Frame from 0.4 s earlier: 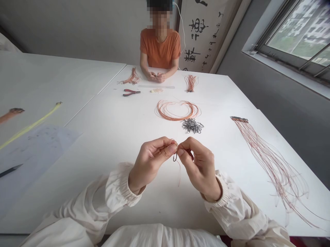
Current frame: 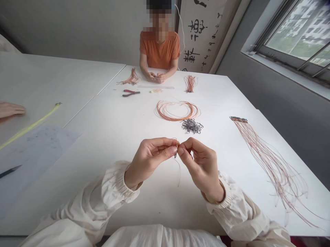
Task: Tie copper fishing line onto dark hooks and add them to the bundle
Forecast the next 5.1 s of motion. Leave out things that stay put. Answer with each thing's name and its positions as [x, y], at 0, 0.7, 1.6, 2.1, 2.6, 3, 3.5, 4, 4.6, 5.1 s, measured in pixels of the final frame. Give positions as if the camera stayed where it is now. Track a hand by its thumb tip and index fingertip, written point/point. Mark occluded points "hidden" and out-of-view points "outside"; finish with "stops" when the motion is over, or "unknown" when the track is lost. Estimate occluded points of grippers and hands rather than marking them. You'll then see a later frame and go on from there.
dark fishing hook: [176, 154] [176, 154] [175, 157] [175, 158] [176, 160] [177, 165] [178, 157] [174, 157] [174, 162] [173, 166]
copper fishing line strand: [179, 167] [180, 168] [179, 171] [179, 171] [179, 170] [188, 174] [195, 173] [188, 178] [187, 180] [184, 186]
left hand: [179, 149]/[183, 148] [178, 155]/[180, 150] [177, 155]/[178, 151] [177, 154]/[179, 150] [178, 158]/[180, 152] [179, 162]/[180, 158] [177, 158]/[178, 157] [180, 158]/[181, 168] [180, 158]/[173, 171] [179, 167]/[166, 178]
right hand: [181, 149]/[181, 156] [180, 152]/[182, 160] [179, 154]/[179, 160] [178, 156]/[180, 160] [183, 155]/[179, 150] [188, 153]/[190, 157] [188, 152]/[187, 149] [185, 155]/[187, 160] [183, 162]/[184, 162] [187, 165]/[195, 168]

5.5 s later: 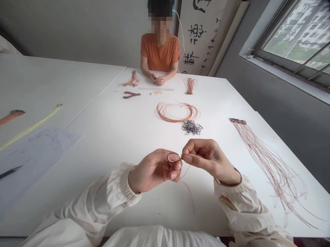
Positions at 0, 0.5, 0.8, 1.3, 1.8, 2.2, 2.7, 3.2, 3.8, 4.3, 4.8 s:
dark fishing hook: [173, 159] [179, 153] [180, 146] [178, 145] [176, 131] [175, 122] [175, 121] [176, 123] [175, 123] hidden hidden
copper fishing line strand: [186, 184] [185, 181] [185, 178] [188, 175] [185, 173] [179, 156] [178, 148] [178, 148] [178, 147] [176, 148] [175, 148]
left hand: [179, 157]/[174, 168] [176, 155]/[181, 165] [180, 156]/[179, 154] [176, 154]/[184, 148] [173, 143]/[180, 140] [173, 125]/[178, 120] [174, 124]/[178, 121] [173, 126]/[177, 124] [172, 126]/[179, 122] [173, 126]/[178, 124] [173, 126]/[177, 125]
right hand: [184, 158]/[187, 161] [186, 155]/[188, 161] [185, 158]/[185, 158] [187, 157]/[184, 158] [181, 142]/[181, 148] [182, 124]/[181, 127] [180, 123]/[178, 127] [181, 125]/[179, 126] [181, 124]/[179, 127] [180, 124]/[179, 126] [178, 126]/[177, 129]

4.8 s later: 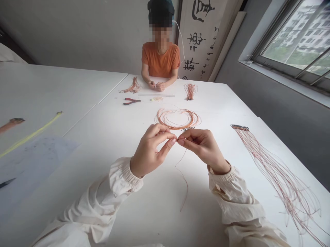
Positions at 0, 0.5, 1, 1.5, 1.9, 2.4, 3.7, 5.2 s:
left hand: [174, 141]/[178, 140] [174, 144]/[176, 146] [173, 145]/[177, 141] [170, 144]/[176, 145] [172, 146]/[177, 143] [170, 142]/[172, 144] [195, 156]/[195, 157] [184, 142]/[185, 144]
right hand: [179, 141]/[178, 144] [177, 146]/[178, 147] [179, 142]/[178, 145] [181, 144]/[179, 144] [181, 146]/[180, 145] [185, 146]/[186, 148] unknown

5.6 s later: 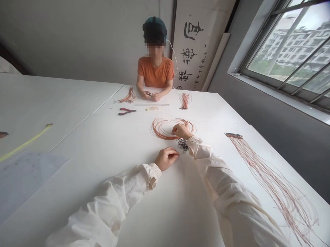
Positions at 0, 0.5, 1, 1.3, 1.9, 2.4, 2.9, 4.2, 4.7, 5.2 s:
copper fishing line strand: hidden [169, 140] [149, 144] [143, 157] [145, 139] [144, 141] stops
dark fishing hook: hidden hidden hidden hidden [184, 154] [178, 157] [176, 162] [175, 156] [173, 158] [172, 155]
left hand: [178, 156]/[180, 157] [169, 142]/[173, 145] [117, 126]/[120, 127] [130, 135]/[132, 132] [173, 160]/[175, 163] [171, 155]/[172, 156] [171, 153]/[171, 155] [173, 157]/[175, 157] [170, 154]/[171, 158] [173, 158]/[175, 159]
right hand: [172, 131]/[173, 129] [171, 139]/[170, 141] [185, 160]/[183, 163] [175, 166]/[174, 169] [184, 155]/[183, 154] [183, 156]/[181, 157] [176, 160]/[172, 158] [177, 156]/[176, 160] [178, 157]/[178, 159] [184, 151]/[182, 154]

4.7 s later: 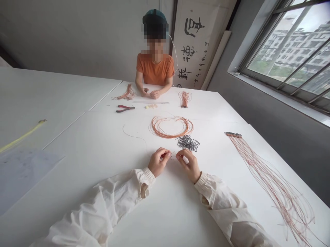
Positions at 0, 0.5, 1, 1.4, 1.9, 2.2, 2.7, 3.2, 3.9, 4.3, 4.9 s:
copper fishing line strand: [141, 139] [143, 139] [144, 140] [143, 140] [143, 139] [143, 140] [143, 140] [143, 141] [165, 150] [181, 161] [169, 194]
left hand: [170, 153]/[171, 157] [173, 156]/[175, 158] [174, 160]/[174, 162] [173, 161]/[174, 164] [174, 159]/[174, 162] [173, 161]/[173, 163] [174, 161]/[173, 164] [173, 157]/[173, 161] [204, 208]/[206, 215] outside [175, 154]/[177, 157]
right hand: [178, 156]/[178, 158] [184, 150]/[182, 152] [178, 157]/[177, 158] [178, 157]/[177, 160] [177, 158]/[177, 159] [176, 160]/[176, 162] [176, 160]/[175, 162] [179, 156]/[179, 160] [181, 149]/[172, 151] [187, 146]/[186, 137] [178, 156]/[176, 156]

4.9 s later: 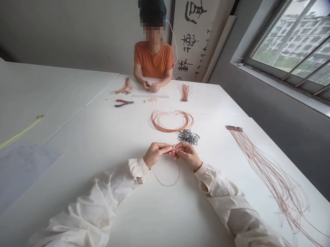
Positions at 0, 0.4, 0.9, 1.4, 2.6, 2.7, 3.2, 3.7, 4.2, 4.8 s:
copper fishing line strand: [168, 186] [168, 184] [169, 185] [169, 186] [169, 186] [168, 187] [172, 194] [172, 193] [172, 189] [172, 186]
left hand: [174, 148]/[176, 151] [175, 152]/[175, 154] [175, 155]/[174, 160] [175, 155]/[175, 159] [169, 156]/[174, 156] [170, 157]/[174, 157] [173, 156]/[170, 163] [171, 158]/[172, 162] [173, 159]/[173, 160] [172, 151]/[172, 154]
right hand: [177, 150]/[175, 150] [181, 151]/[181, 151] [178, 152]/[178, 153] [178, 153]/[178, 155] [176, 155]/[174, 156] [176, 156]/[174, 156] [175, 158]/[173, 156] [175, 157]/[173, 159] [175, 157]/[173, 159] [178, 150]/[178, 151]

